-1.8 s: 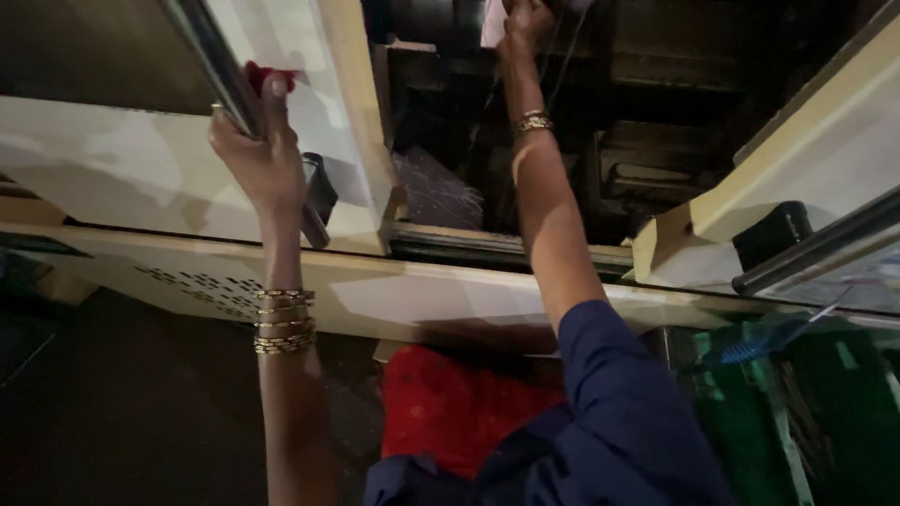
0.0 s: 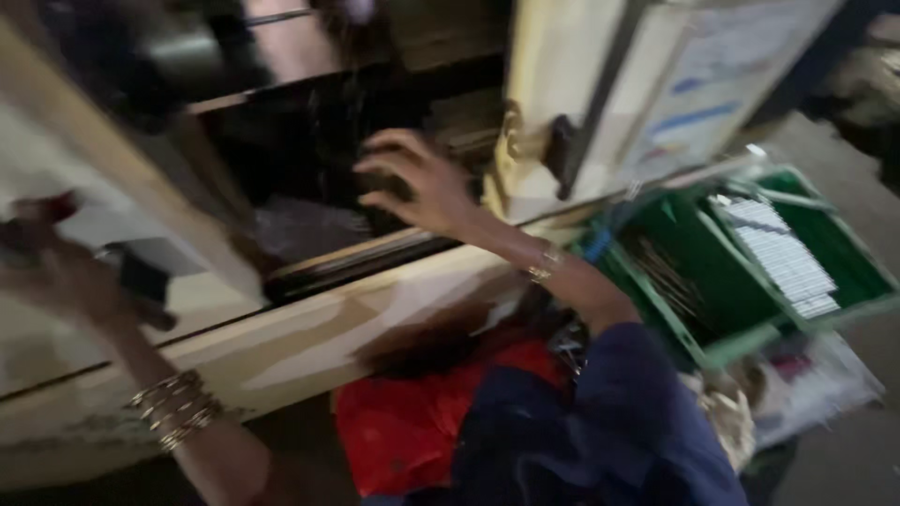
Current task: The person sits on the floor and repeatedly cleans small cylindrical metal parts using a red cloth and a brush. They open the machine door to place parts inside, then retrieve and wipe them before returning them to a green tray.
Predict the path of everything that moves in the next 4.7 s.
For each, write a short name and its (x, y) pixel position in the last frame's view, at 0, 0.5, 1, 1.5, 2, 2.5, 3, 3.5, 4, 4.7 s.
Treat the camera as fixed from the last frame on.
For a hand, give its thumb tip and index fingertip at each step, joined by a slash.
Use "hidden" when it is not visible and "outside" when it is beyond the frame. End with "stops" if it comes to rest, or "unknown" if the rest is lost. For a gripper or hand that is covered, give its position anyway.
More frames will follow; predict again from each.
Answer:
cream sliding machine door with window and bar handle: (70, 239) (152, 232) (229, 225) (290, 194) (358, 173) (378, 169) (392, 169) (416, 179) (415, 185) (445, 170)
shiny machined metal tube: hidden hidden (740, 102) (694, 205) (692, 196) (687, 199) (691, 198) (734, 211) (818, 323) hidden

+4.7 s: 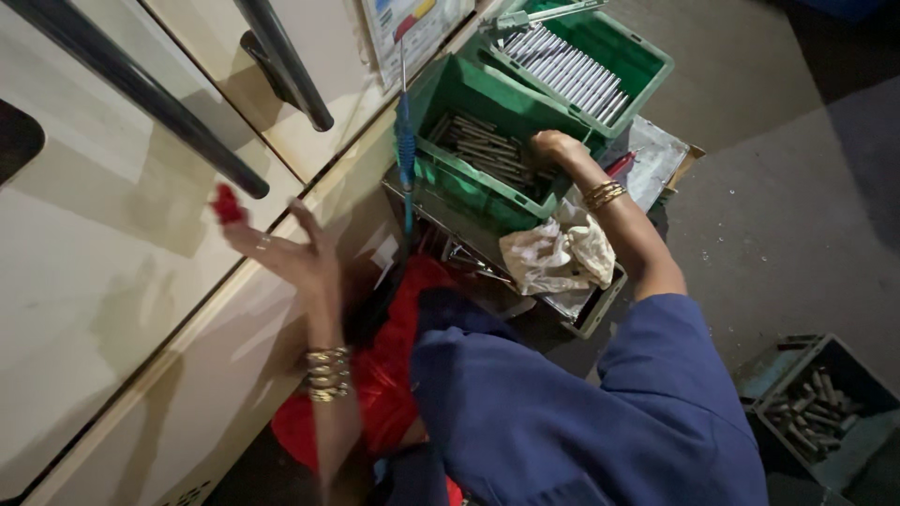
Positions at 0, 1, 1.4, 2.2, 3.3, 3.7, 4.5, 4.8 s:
shiny machined metal tube: hidden (498, 190) (477, 200) (494, 249) (480, 191) (470, 204) (448, 230) (432, 221)
off-white wiping rag: (557, 254) (557, 254) (557, 254) (510, 276) (448, 193) (467, 207) (594, 230) (603, 232)
left hand: (297, 199)/(236, 200) (499, 207)/(489, 184) (485, 224)/(490, 232) (504, 298)/(498, 294) (468, 223)/(456, 215) (497, 249)/(460, 218) (443, 215)/(443, 199) (430, 210)/(429, 195)
right hand: (527, 176)/(531, 165) (497, 196)/(494, 178) (590, 176)/(604, 169) (498, 289)/(496, 247) (468, 202)/(466, 188) (506, 180)/(504, 177) (600, 195)/(607, 191) (608, 188)/(616, 180)

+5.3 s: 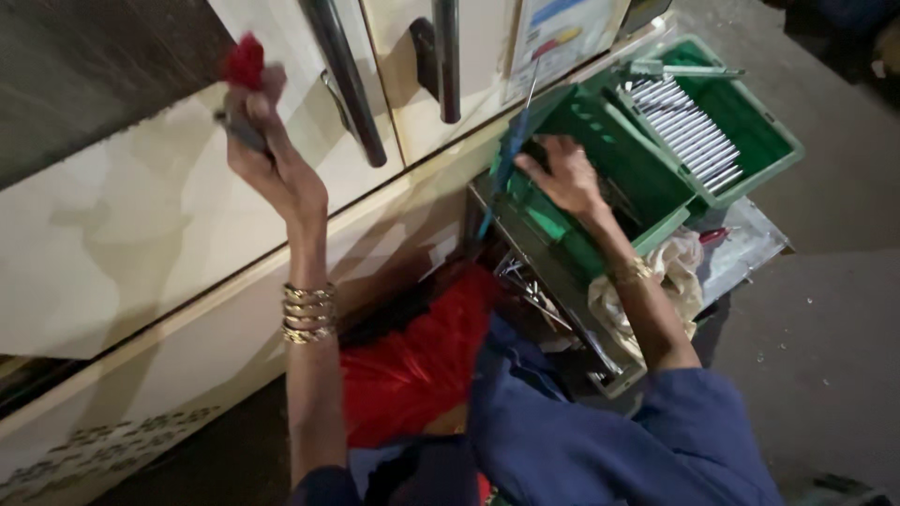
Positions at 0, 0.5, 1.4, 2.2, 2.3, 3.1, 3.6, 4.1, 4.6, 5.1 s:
cream sliding machine door with window and bar handle: (183, 141) (176, 135) (178, 148) (150, 169) (150, 169) (166, 143) (160, 145) (21, 199) outside outside
shiny machined metal tube: (242, 131) (287, 63) (303, 76) (403, 141) (412, 132) (577, 166) (570, 165) (586, 173) (405, 198) (138, 7)
plain metal rod: hidden hidden hidden hidden hidden hidden hidden (570, 168) (372, 164) (240, 58)
left hand: (263, 104)/(274, 84) (267, 24)/(311, 37) (321, 61)/(345, 64) (412, 145)/(381, 107) (413, 155)/(385, 106) (355, 13)/(369, 28) (334, 17)/(359, 42) (167, 70)/(219, 93) outside outside
right hand: (522, 162)/(539, 143) (484, 169)/(515, 121) (496, 156)/(528, 107) (401, 149)/(402, 132) (411, 140)/(409, 134) (576, 147)/(578, 153) (567, 152)/(581, 158) (588, 158)/(590, 165) (375, 185)/(383, 179) outside/(116, 13)

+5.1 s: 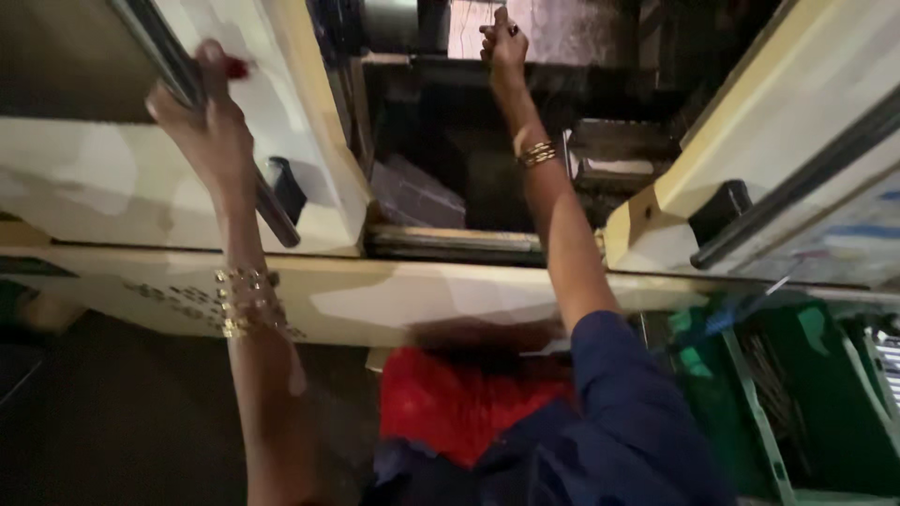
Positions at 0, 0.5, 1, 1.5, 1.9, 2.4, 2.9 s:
cream sliding machine door with window and bar handle: (148, 141) (147, 118) (136, 120) (151, 123) (149, 117) (139, 124) (143, 116)
shiny machined metal tube: (506, 28) (496, 7) outside (492, 12) (477, 5) (472, 6) (454, 21)
plain metal rod: (562, 108) outside outside outside outside hidden hidden
left hand: (209, 47)/(232, 69) (205, 26)/(227, 57) (209, 35)/(229, 68) (209, 33)/(225, 69) (211, 35)/(227, 54) (204, 32)/(221, 52) (212, 34)/(224, 45)
right hand: (502, 0)/(488, 24) outside outside outside (461, 9)/outside (454, 11)/outside (443, 37)/outside

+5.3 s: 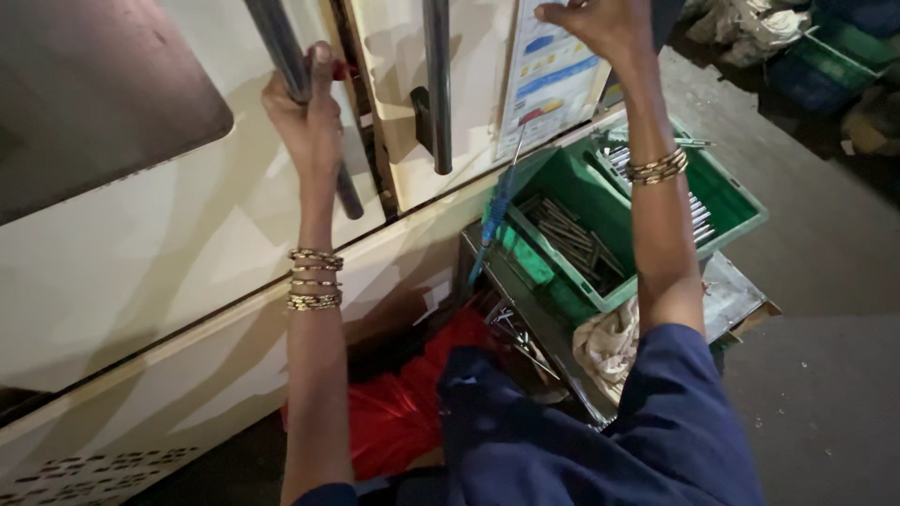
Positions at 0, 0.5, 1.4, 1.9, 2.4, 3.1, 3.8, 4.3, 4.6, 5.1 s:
cream sliding machine door with window and bar handle: (183, 183) (208, 176) (216, 186) (190, 227) stops
shiny machined metal tube: hidden (566, 19) (520, 144) (479, 173) (389, 208) (345, 240) (355, 266) (371, 220) (347, 256) (351, 274)
left hand: (323, 49)/(337, 83) (358, 55)/(367, 88) (381, 111)/(363, 101) (416, 174)/(358, 146) (390, 216)/(377, 194) (344, 248)/(319, 234) (356, 276)/(339, 249) (282, 273)/(238, 242) (346, 263)/(314, 240) (348, 284)/(308, 262)
right hand: (545, 14)/(572, 5) (532, 47)/(570, 8) (515, 158)/(517, 143) (479, 192)/(476, 170) (407, 218)/(403, 196) (366, 242)/(362, 225) (382, 262)/(378, 252) (380, 222)/(377, 209) (371, 261)/(361, 238) (379, 272)/(365, 251)

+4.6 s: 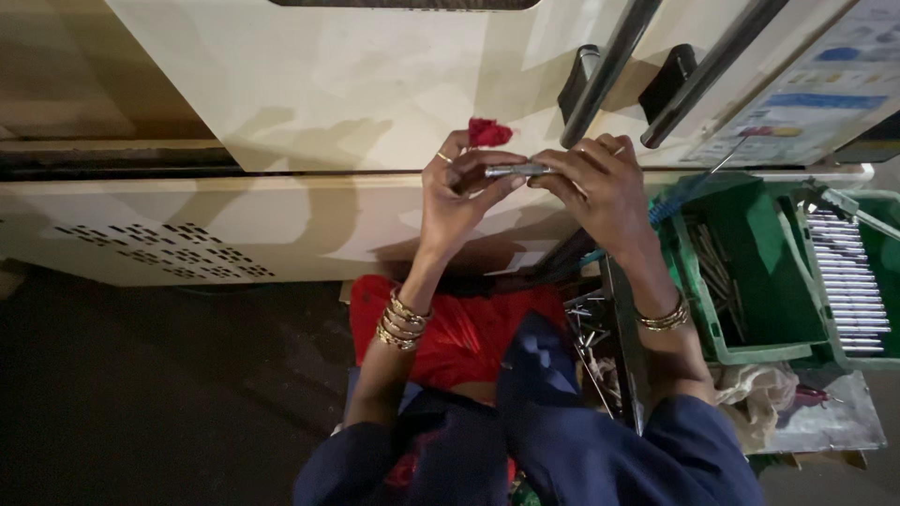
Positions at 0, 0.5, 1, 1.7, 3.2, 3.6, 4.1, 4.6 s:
shiny machined metal tube: (520, 170) (518, 189) (512, 178) (509, 175) (563, 198) (633, 239) (683, 260) (704, 275)
left hand: (520, 177)/(500, 139) (513, 198)/(489, 159) (485, 181)/(470, 142) (497, 170)/(477, 151) (559, 195)/(562, 223) (606, 261)/(591, 268) (668, 272)/(674, 236) (668, 279)/(692, 221)
right hand: (536, 186)/(541, 157) (540, 201)/(541, 174) (527, 192)/(532, 169) (514, 190)/(527, 177) (592, 216)/(642, 173) (641, 247)/(663, 216) (686, 262)/(722, 227) (713, 289)/(730, 252)

